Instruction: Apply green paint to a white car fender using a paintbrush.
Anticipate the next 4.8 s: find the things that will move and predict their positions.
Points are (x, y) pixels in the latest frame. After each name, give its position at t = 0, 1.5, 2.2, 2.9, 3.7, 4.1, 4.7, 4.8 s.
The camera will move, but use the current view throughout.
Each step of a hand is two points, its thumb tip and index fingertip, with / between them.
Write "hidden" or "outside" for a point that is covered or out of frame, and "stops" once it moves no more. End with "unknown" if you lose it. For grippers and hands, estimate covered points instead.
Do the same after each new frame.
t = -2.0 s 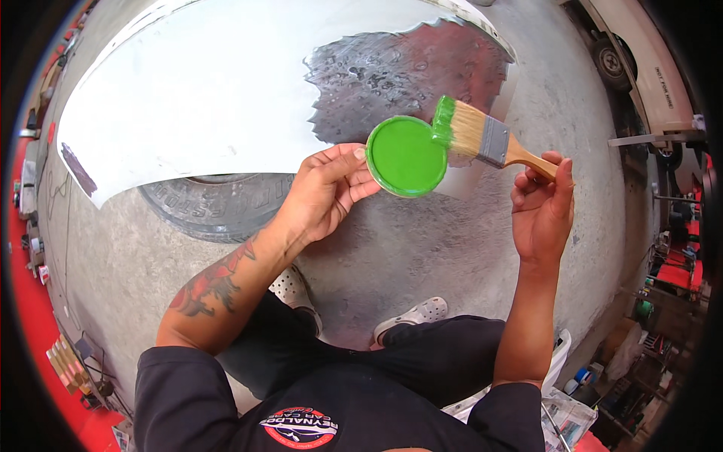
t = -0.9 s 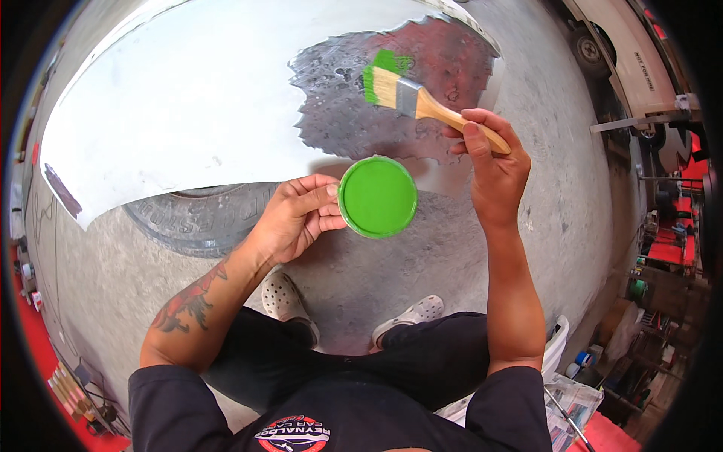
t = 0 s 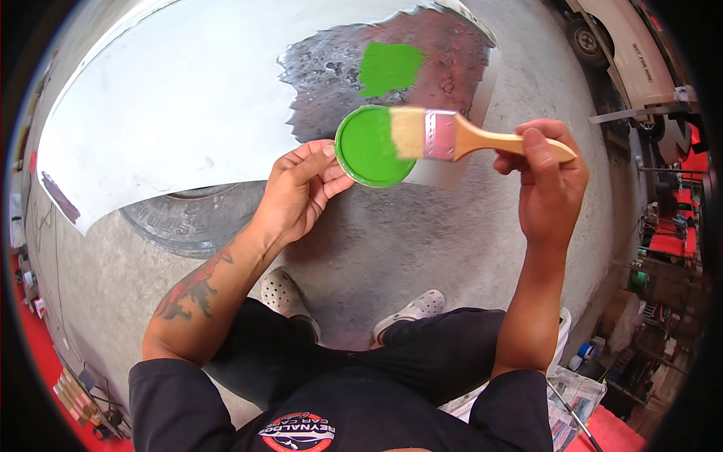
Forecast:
round lid of green paint: (374, 147) (364, 176) (362, 175) (355, 176) (368, 165) (370, 155) (377, 135) (383, 134)
wooden-handled paintbrush: (458, 136) (383, 85) (478, 63) (458, 92) (438, 151) (438, 153) (448, 120) (465, 109)
left hand: (327, 146)/(341, 147) (319, 173)/(331, 172) (319, 170)/(331, 171) (310, 171)/(322, 172) (328, 162)/(341, 164) (332, 156)/(343, 157) (332, 141)/(347, 139) (338, 139)/(353, 137)
right hand: (539, 129)/(524, 125) (447, 91)/(443, 82) (529, 87)/(521, 77) (518, 113)/(512, 102) (503, 138)/(492, 139) (491, 137)/(485, 139) (509, 119)/(500, 116) (529, 112)/(515, 108)

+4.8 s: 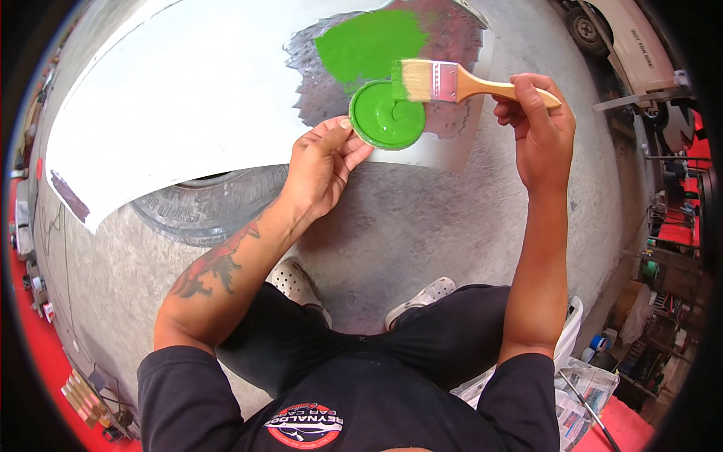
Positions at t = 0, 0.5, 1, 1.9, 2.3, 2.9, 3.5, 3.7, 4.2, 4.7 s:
round lid of green paint: (386, 115) (386, 131) (377, 134) (379, 138) (375, 137) (355, 133) (360, 133) (367, 130) (388, 131) (380, 133)
wooden-handled paintbrush: (462, 85) (469, 82) (471, 92) (495, 51) (453, 69) (431, 122) (473, 127) (469, 130) (439, 123) (434, 101)
left hand: (343, 121)/(358, 120) (343, 131)/(359, 132) (331, 135)/(346, 135) (333, 138)/(348, 137) (330, 138)/(343, 138) (311, 136)/(323, 136) (314, 136)/(328, 135) (324, 135)/(337, 135) (349, 131)/(360, 133) (339, 135)/(350, 138)
right hand: (523, 83)/(510, 81) (522, 95)/(512, 88) (509, 100)/(504, 94) (539, 70)/(533, 60) (466, 118)/(468, 97) (452, 169)/(446, 147) (484, 169)/(488, 150) (497, 178)/(509, 154) (485, 137)/(488, 123) (477, 74)/(474, 79)

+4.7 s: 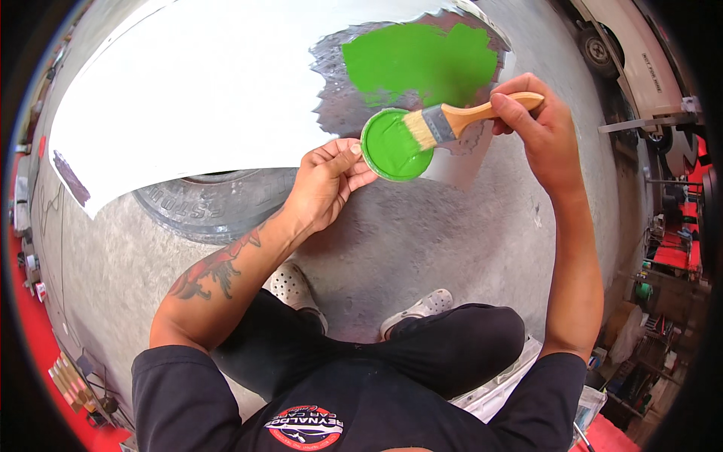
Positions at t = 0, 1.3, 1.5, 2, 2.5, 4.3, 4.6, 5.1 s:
round lid of green paint: (395, 145) (389, 197) (395, 198) (397, 201) (398, 204) (387, 152) (398, 179) (406, 197)
wooden-handled paintbrush: (454, 120) (456, 111) (436, 114) (440, 105) (397, 118) (441, 109) (388, 107) (368, 123)
left hand: (354, 143)/(365, 147) (350, 184)/(360, 187) (354, 184)/(364, 187) unknown
right hand: (500, 97)/(495, 102) (499, 119)/(500, 112) (479, 122)/(479, 115) (486, 116)/(487, 104) (442, 108)/(443, 101) (490, 91)/(489, 91) (429, 89)/(432, 83) (404, 110)/(409, 99)

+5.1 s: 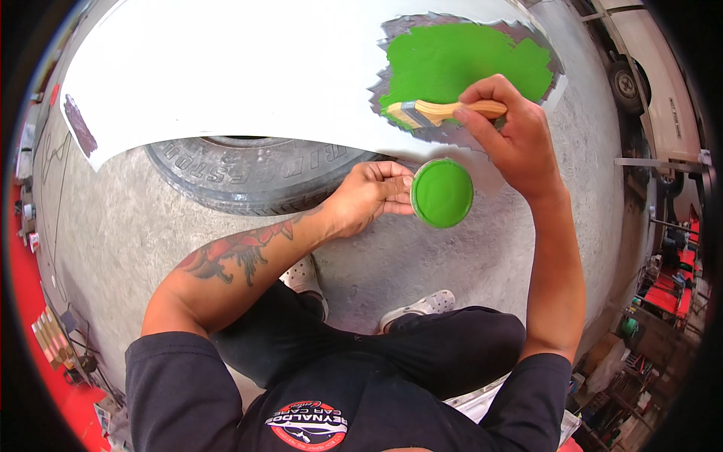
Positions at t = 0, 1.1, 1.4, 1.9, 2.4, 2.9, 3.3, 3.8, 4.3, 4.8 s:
wooden-handled paintbrush: (429, 113) (424, 111) (423, 85) (444, 72) (445, 47) (466, 39) (467, 42) (504, 49) (485, 57) (514, 58)
right hand: (469, 109)/(474, 99) (458, 99)/(468, 90) (453, 84)/(465, 78) (489, 63)/(501, 56) (488, 37)/(494, 30) (508, 46)/(520, 42) (519, 57)/(531, 57) (558, 78)/(564, 80) (541, 79)/(546, 80) (554, 108)/(562, 106)

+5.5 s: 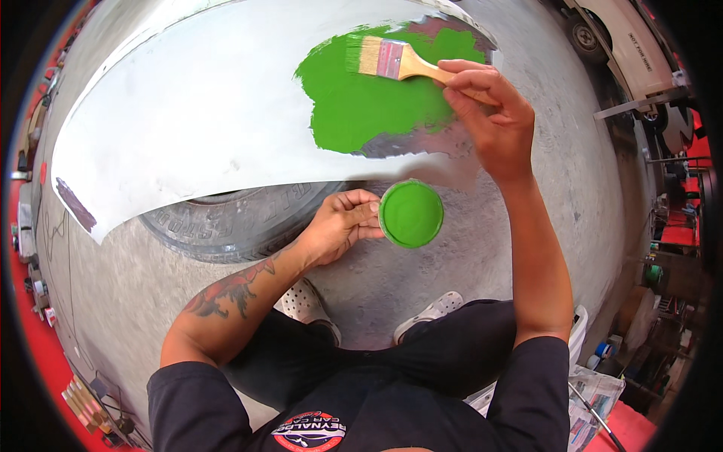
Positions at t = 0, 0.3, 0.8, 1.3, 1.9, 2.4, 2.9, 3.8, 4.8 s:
round lid of green paint: (410, 214) (408, 212) (412, 214) (409, 207) (414, 170) (425, 158) (443, 144) (401, 159) (398, 168)
wooden-handled paintbrush: (408, 63) (483, 60) (378, 97) (494, 61) (466, 177) (483, 173) (506, 125) (505, 112) (502, 123)
left hand: (376, 204)/(382, 206) (373, 202)/(381, 204) (375, 204)/(383, 206) (372, 198)/(381, 200) (377, 165)/(387, 168) (387, 157)/(398, 160) (405, 143)/(418, 144) (360, 157)/(372, 157) (355, 162)/(367, 165)
right hand: (459, 93)/(459, 84) (523, 94)/(525, 84) (439, 116)/(432, 106) (532, 92)/(530, 82) (503, 193)/(514, 186) (513, 182)/(529, 178) (553, 123)/(548, 126) (514, 151)/(525, 153) (514, 163)/(523, 166)

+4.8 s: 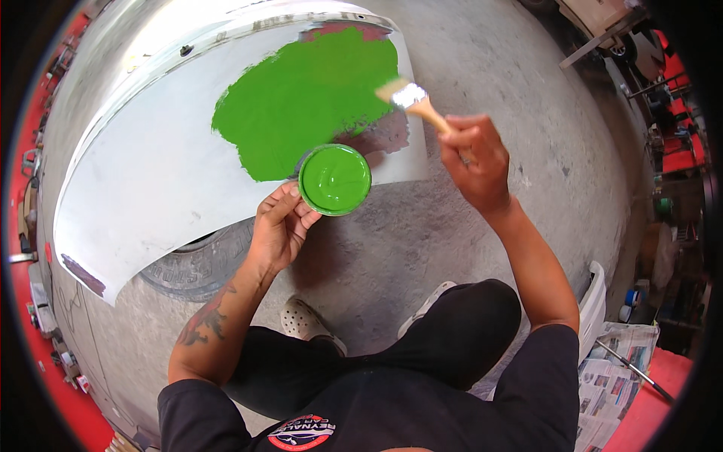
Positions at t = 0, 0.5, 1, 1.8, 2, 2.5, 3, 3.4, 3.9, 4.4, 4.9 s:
round lid of green paint: (334, 180) (340, 182) (344, 185) (346, 187) (349, 187) (351, 189) (354, 190) (355, 189) (360, 189) (353, 183) (365, 172)
wooden-handled paintbrush: (417, 103) (408, 57) (373, 44) (424, 46) (415, 70) (374, 56) (343, 50) (387, 69) (410, 64) (426, 93) (385, 171)
left hand: (292, 186)/(305, 185) (299, 187)/(310, 186) (302, 192)/(314, 192) (305, 190)/(316, 189) (306, 190)/(318, 189) (311, 192)/(323, 192) (313, 193)/(324, 192) (314, 191)/(325, 192) (320, 192)/(331, 192) (314, 186)/(325, 187) (329, 176)/(338, 177)
right hand: (445, 139)/(452, 139) (440, 91)/(446, 90) (407, 77)/(416, 75) (453, 76)/(461, 75) (441, 96)/(448, 96) (415, 94)/(423, 95) (380, 88)/(377, 86) (420, 103)/(426, 104) (438, 92)/(444, 90) (454, 119)/(461, 117) (417, 189)/(425, 189)

